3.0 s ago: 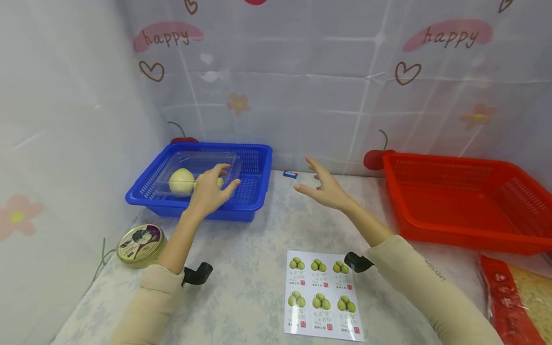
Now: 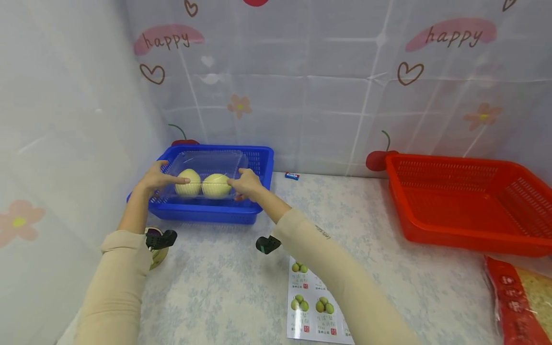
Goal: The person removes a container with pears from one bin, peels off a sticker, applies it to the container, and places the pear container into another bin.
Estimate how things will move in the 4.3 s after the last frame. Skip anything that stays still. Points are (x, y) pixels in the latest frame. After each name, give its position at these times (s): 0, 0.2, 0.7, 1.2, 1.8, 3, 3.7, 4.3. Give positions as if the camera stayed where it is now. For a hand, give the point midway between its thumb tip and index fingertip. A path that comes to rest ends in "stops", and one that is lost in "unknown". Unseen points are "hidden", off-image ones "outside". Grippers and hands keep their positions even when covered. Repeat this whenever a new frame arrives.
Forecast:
clear plastic container with two pears: (204, 176) (206, 170) (208, 157) (221, 150) (247, 150) (312, 167) (329, 179) (332, 195)
left hand: (179, 169) (179, 162) (177, 150) (188, 146) (211, 148) (270, 168) (285, 181) (291, 199)
right hand: (236, 174) (238, 168) (245, 155) (263, 148) (291, 148) (363, 166) (383, 182) (386, 199)

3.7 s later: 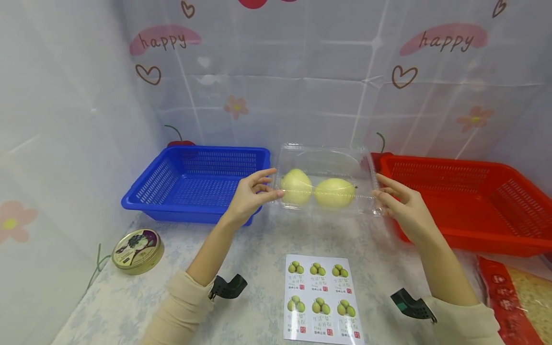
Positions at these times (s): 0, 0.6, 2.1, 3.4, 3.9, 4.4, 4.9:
clear plastic container with two pears: (325, 180) (328, 196) (324, 210) stops
left hand: (282, 182) (288, 200) (286, 215) (284, 221) (298, 247) (310, 258) (314, 269)
right hand: (379, 183) (382, 200) (370, 215) (370, 218) (380, 235) (363, 254) (358, 257)

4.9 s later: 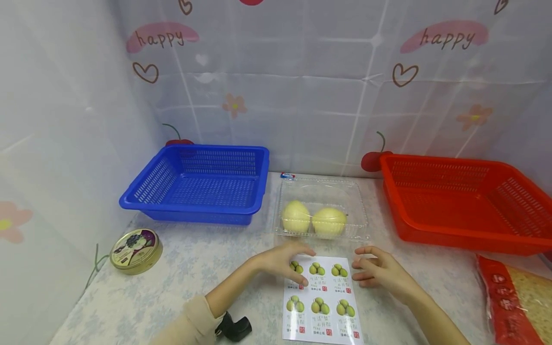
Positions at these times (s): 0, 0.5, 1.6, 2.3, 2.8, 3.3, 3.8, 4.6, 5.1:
left hand: (313, 269) (316, 272) (326, 272) (325, 271) (327, 259) (326, 256) stops
right hand: (358, 256) (355, 259) (348, 261) (347, 262) (340, 257) (335, 258) stops

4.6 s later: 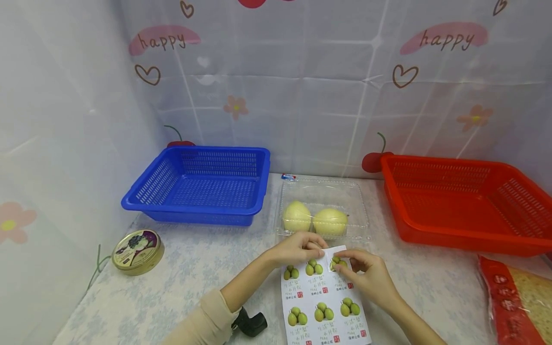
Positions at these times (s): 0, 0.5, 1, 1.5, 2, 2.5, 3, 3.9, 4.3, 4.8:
pear label sticker: (342, 272) (341, 271) (346, 270) (343, 272) (340, 272) (342, 273) (340, 273) (338, 276) (341, 271) (344, 257)
right hand: (337, 262) (335, 260) (337, 255) (336, 260) (337, 261) (336, 263) (340, 261) (346, 273) (353, 263) (359, 249)

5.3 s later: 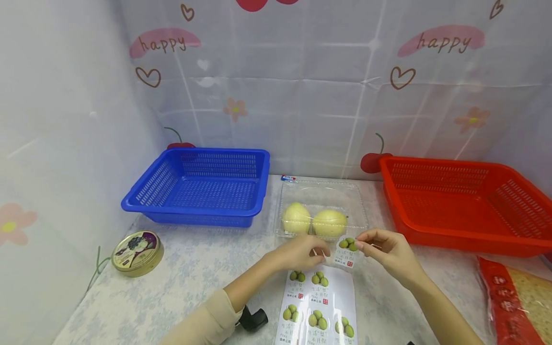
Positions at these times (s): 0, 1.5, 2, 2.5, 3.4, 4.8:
pear label sticker: (345, 252) (341, 219) (332, 202) (328, 198) (324, 202) (323, 202)
left hand: (329, 259) (303, 208) (298, 206) (297, 206) unknown
right hand: (360, 245) (353, 211) (343, 194) (336, 190) (332, 194) (332, 194)

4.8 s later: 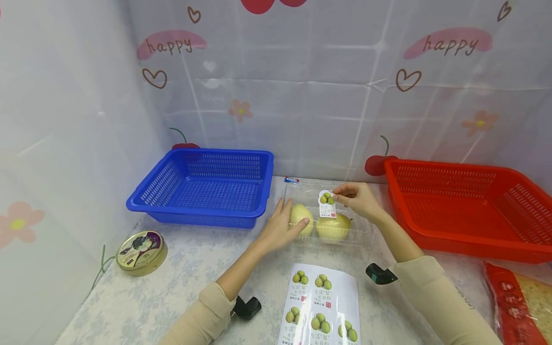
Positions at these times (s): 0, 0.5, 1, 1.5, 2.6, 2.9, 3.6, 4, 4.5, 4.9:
left hand: (301, 208) (302, 208) (310, 195) (325, 192) (325, 197) (326, 198) (327, 201) (328, 206) (329, 211) (327, 214)
right hand: (336, 196) (337, 197) (336, 196) (337, 197) (337, 198) (336, 199) (335, 203) (334, 207) (332, 211) (333, 211)

